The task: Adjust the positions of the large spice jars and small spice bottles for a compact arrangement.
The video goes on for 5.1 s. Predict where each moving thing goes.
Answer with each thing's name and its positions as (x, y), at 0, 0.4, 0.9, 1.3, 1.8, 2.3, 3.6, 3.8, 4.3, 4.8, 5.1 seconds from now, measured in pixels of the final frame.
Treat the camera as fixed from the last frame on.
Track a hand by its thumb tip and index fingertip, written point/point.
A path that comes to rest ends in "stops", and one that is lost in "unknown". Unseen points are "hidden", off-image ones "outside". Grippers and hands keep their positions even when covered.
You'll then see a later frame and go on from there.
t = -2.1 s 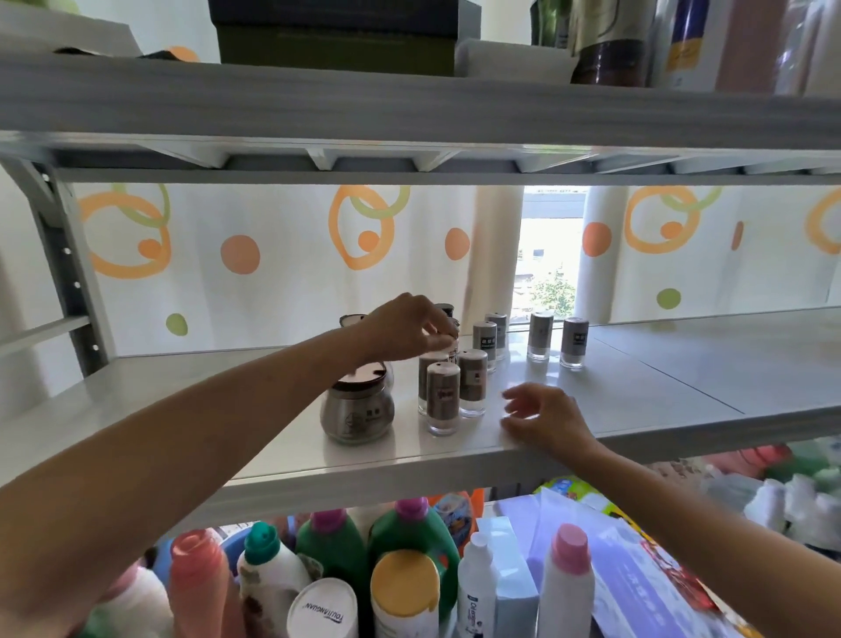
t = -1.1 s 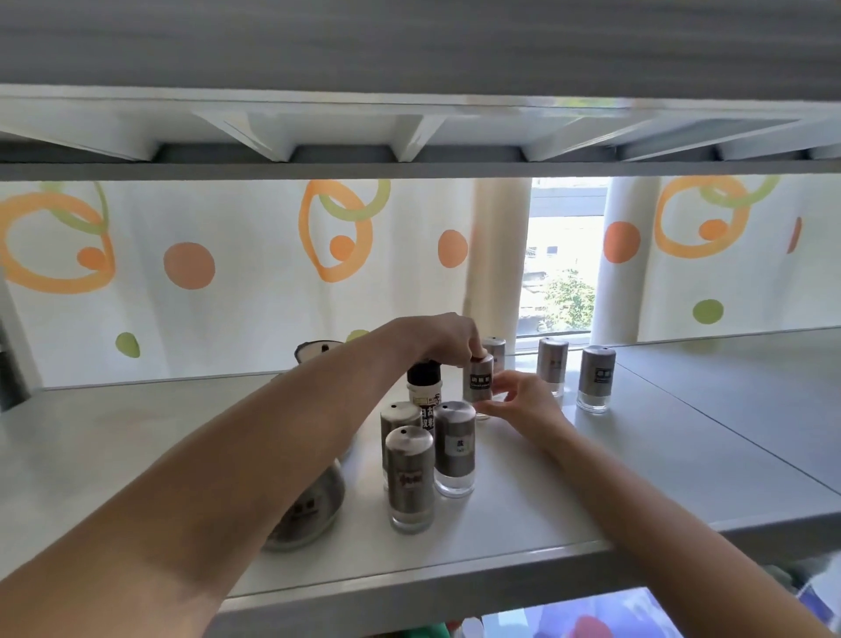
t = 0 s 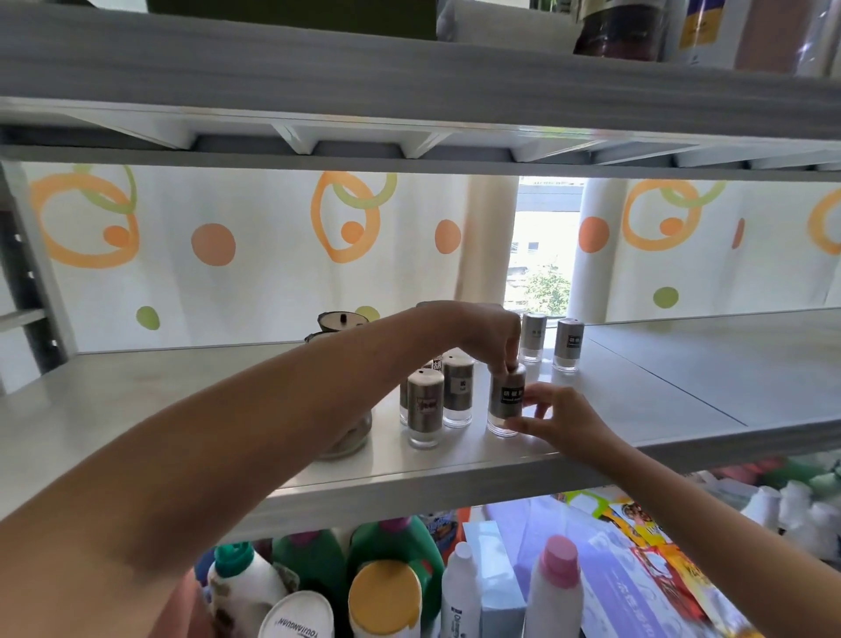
steel spice shaker with black label: (506, 400) (483, 411) (462, 401) stops
steel spice shaker with clear base: (484, 333) (484, 333) (484, 333) (484, 333) (484, 333) (484, 333) (480, 335) (485, 336) (512, 331) (503, 295) (426, 268)
left hand: (507, 371)/(511, 364) (481, 381)/(490, 367) (454, 377)/(464, 367) (449, 376)/(461, 367) (453, 356)/(459, 342) (439, 312)/(448, 299) (459, 309)/(483, 312) (465, 312)/(492, 315) (490, 312)/(517, 300) (502, 282)/(512, 262) (439, 253)/(435, 227)
right hand: (503, 424)/(503, 402) (481, 435)/(480, 411) (458, 425)/(458, 402) (456, 422)/(456, 400) (459, 428)/(460, 404) (464, 428)/(466, 419) (469, 349)/(482, 334) (470, 349)/(481, 340) (501, 347)/(511, 334) (487, 316)/(499, 303) (415, 287)/(430, 286)

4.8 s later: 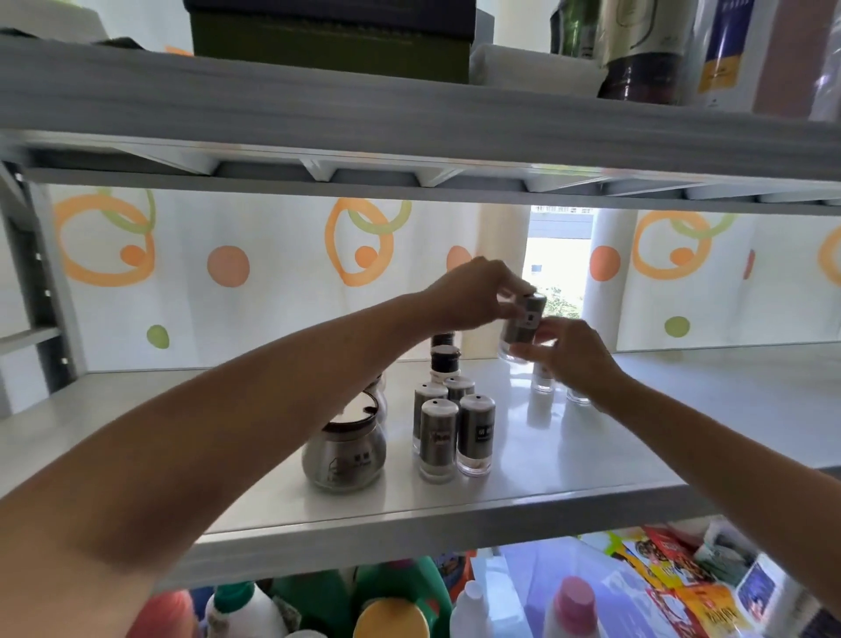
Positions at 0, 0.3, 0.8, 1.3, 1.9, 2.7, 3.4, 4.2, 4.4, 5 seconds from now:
steel spice shaker with clear base: (522, 326) (443, 297) (408, 333) (410, 371) (412, 394) stops
steel spice shaker with black label: (578, 393) (578, 393) (578, 393) (578, 393) (578, 393) (578, 393) (578, 393) (581, 376) (571, 380) (488, 292)
left hand: (521, 314)/(531, 293) (457, 283)/(453, 256) (418, 319)/(413, 307) (418, 349)/(415, 343) (421, 372)/(414, 364) (431, 320)/(420, 327) (569, 362)/(576, 327) (577, 374)/(579, 358) (568, 368)/(564, 361) (467, 277)/(488, 260)
right hand: (505, 347)/(516, 333) (432, 316)/(447, 315) (404, 333)/(412, 316) (403, 369)/(411, 343) (408, 383)/(415, 364) (429, 356)/(429, 330) (579, 398)/(615, 365) (565, 390)/(577, 376) (554, 390)/(568, 376) (474, 301)/(491, 286)

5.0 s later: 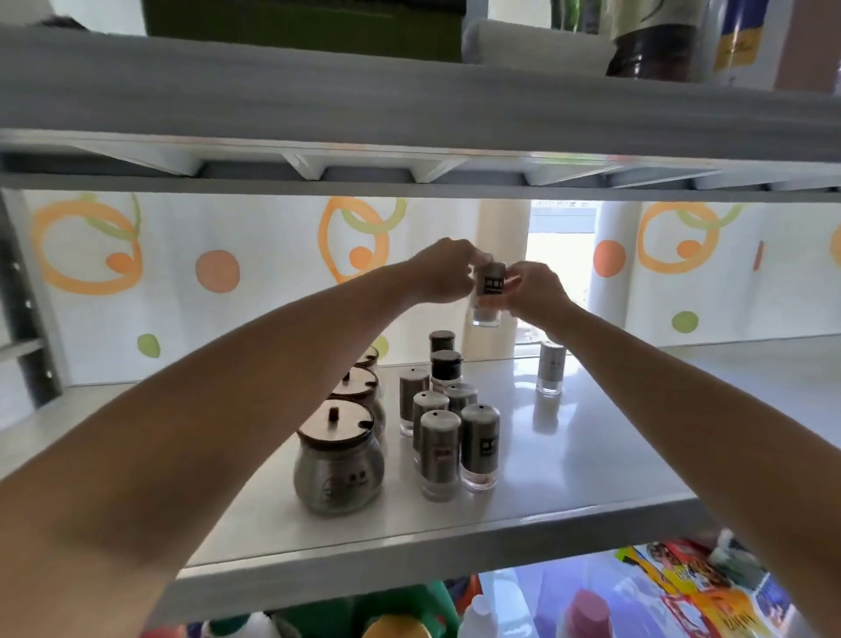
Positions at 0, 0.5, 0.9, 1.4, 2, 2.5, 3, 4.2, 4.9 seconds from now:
steel spice shaker with black label: (489, 293) (408, 330) (403, 359) (401, 373) (399, 384) (399, 379) stops
black-capped spice bottle: (445, 370) (445, 370) (445, 370) (445, 370) (445, 370) (445, 370) (445, 370) (473, 371) (478, 371)
left hand: (467, 278)/(488, 260) (410, 310)/(412, 301) (410, 343)/(407, 325) (404, 351)/(403, 327) (405, 361)/(403, 354) (390, 357)/(407, 347) (433, 367)/(440, 343) (473, 339)/(473, 337) (518, 333)/(527, 306)
right hand: (474, 303)/(493, 287) (401, 332)/(416, 302) (402, 362)/(412, 344) (405, 366)/(413, 357) (414, 366)/(418, 361) (409, 364)/(413, 347) (449, 345)/(463, 345) (475, 350)/(479, 343) (546, 380)/(578, 357)

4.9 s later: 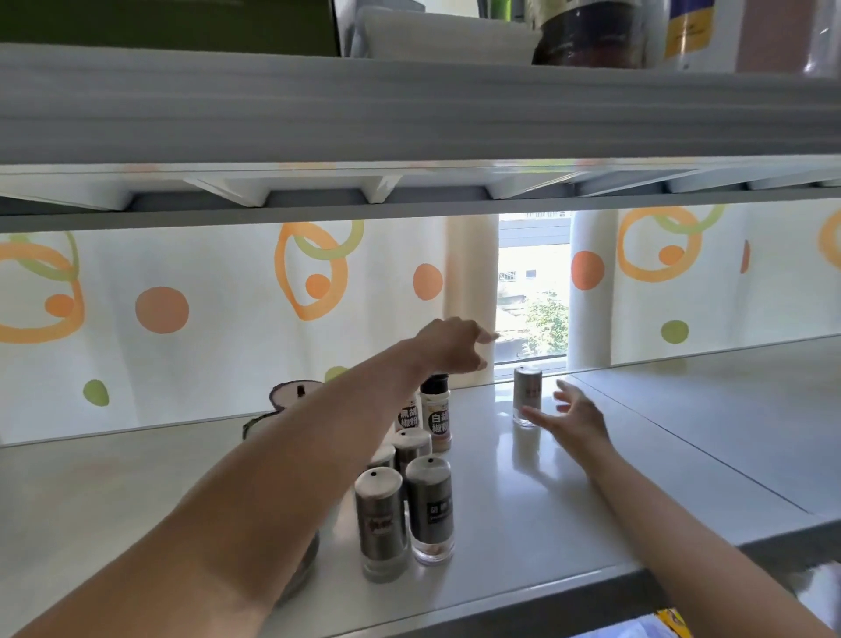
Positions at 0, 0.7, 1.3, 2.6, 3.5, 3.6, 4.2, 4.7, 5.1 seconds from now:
steel spice shaker with clear base: (527, 396) (522, 408) (465, 437) (397, 428) stops
black-capped spice bottle: (435, 410) (435, 410) (435, 410) (435, 410) (418, 401) (415, 402) (394, 401) (389, 396) (389, 396)
left hand: (483, 362)/(494, 330) (502, 370)/(519, 376) (433, 380)/(464, 395) (344, 381)/(392, 386) (400, 382)/(430, 381) (393, 382)/(427, 383) (360, 377)/(406, 385) (336, 358)/(372, 351) (338, 376)/(384, 362)
right hand: (520, 411)/(556, 382) (512, 430)/(520, 410) (459, 464)/(474, 437) (431, 444)/(425, 421) (423, 407)/(429, 385) (420, 408)/(424, 385) (410, 407)/(409, 389) (432, 396)/(427, 381) (415, 410)/(408, 386)

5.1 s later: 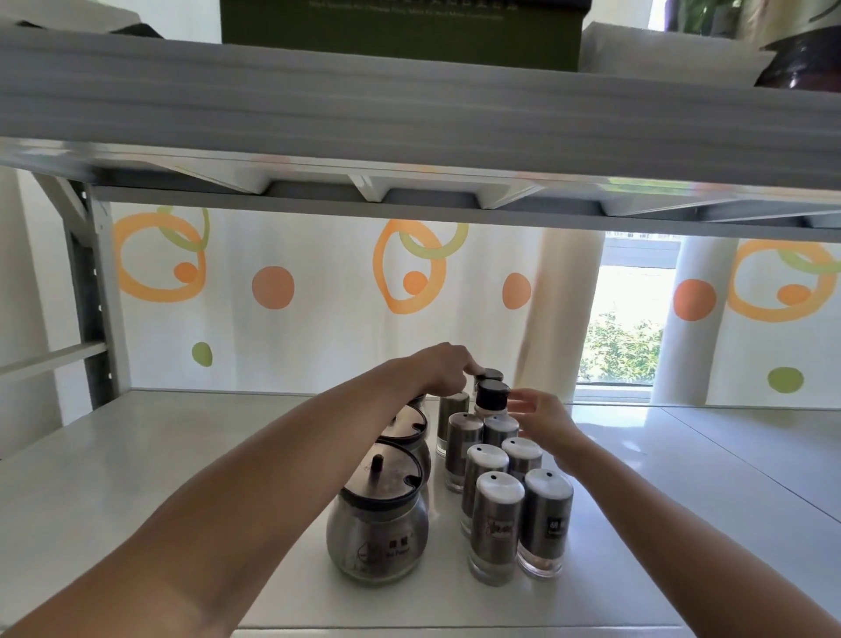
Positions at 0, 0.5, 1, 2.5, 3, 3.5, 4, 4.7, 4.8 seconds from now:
large round lidded spice jar: (377, 518) (377, 518) (377, 518) (413, 524) stops
left hand: (442, 374)/(482, 367) (457, 344)/(471, 360) (280, 398)/(318, 391) (358, 446)/(400, 450) (341, 441)/(381, 433) (351, 409)/(401, 420) (361, 410)/(407, 426) (345, 409)/(384, 413) (329, 405)/(354, 402)
right hand: (507, 419)/(499, 394) (541, 386)/(519, 394) (609, 434)/(555, 439) (567, 434)/(501, 447) (568, 433)/(504, 451) (562, 418)/(503, 431) (558, 419)/(491, 437) stops

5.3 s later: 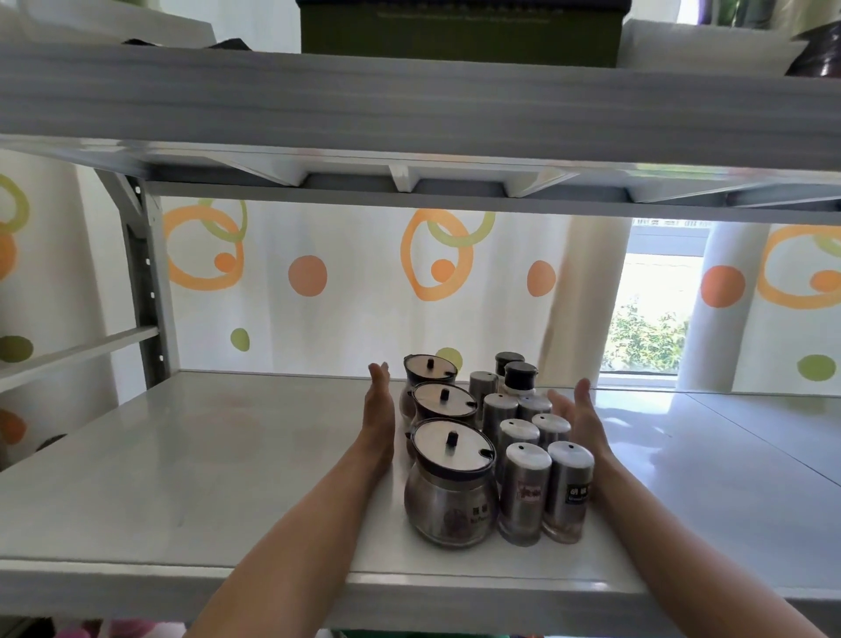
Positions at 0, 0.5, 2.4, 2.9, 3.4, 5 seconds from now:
left hand: (375, 362)/(386, 363) (392, 359)/(425, 368) (481, 380)/(481, 374) (482, 386)/(484, 379) (482, 387)/(487, 381) (504, 367)/(503, 359)
right hand: (575, 376)/(534, 396) (559, 366)/(502, 385) unknown

